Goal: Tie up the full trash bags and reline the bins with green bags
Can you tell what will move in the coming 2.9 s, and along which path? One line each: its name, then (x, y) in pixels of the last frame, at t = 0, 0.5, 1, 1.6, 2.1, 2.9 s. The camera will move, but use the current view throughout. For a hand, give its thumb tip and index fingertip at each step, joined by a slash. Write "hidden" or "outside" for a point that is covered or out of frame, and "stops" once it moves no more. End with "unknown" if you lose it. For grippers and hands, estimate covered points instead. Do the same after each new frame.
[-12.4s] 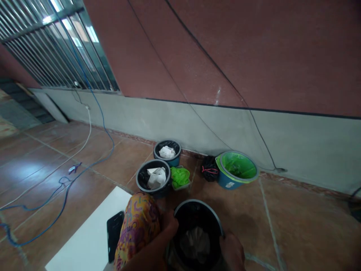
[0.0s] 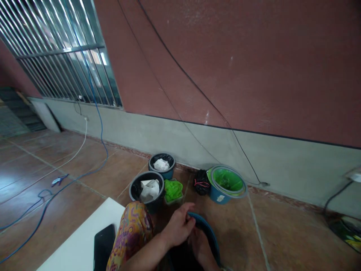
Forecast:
black trash bag with red drawstring: (186, 252) (195, 250) (192, 253) (191, 256) (193, 257) (194, 256)
left hand: (191, 223)/(195, 209) (196, 227)/(197, 237) (188, 221)/(187, 232) unknown

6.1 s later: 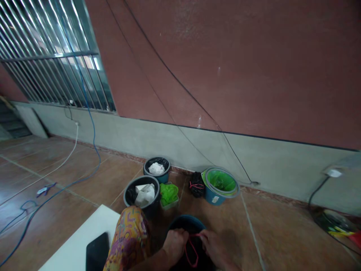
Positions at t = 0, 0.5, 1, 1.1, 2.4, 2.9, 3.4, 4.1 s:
black trash bag with red drawstring: (192, 252) (189, 259) stops
left hand: (187, 241)/(186, 243) (179, 236)/(179, 243) (192, 234)/(189, 241) (193, 244)/(191, 243) (191, 251)/(191, 250) (186, 238)/(191, 240) (187, 231)/(190, 234) (183, 241)/(184, 247)
right hand: (201, 236)/(199, 243) (209, 252)/(207, 259) unknown

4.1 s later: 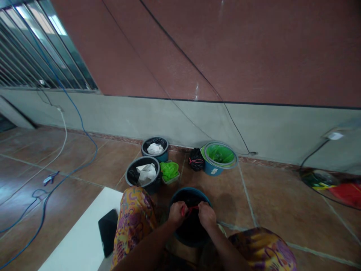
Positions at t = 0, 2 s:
black trash bag with red drawstring: (191, 222) (193, 204)
left hand: (185, 210)/(186, 214) (192, 206)/(197, 199)
right hand: (201, 206)/(198, 209) (200, 198)/(196, 195)

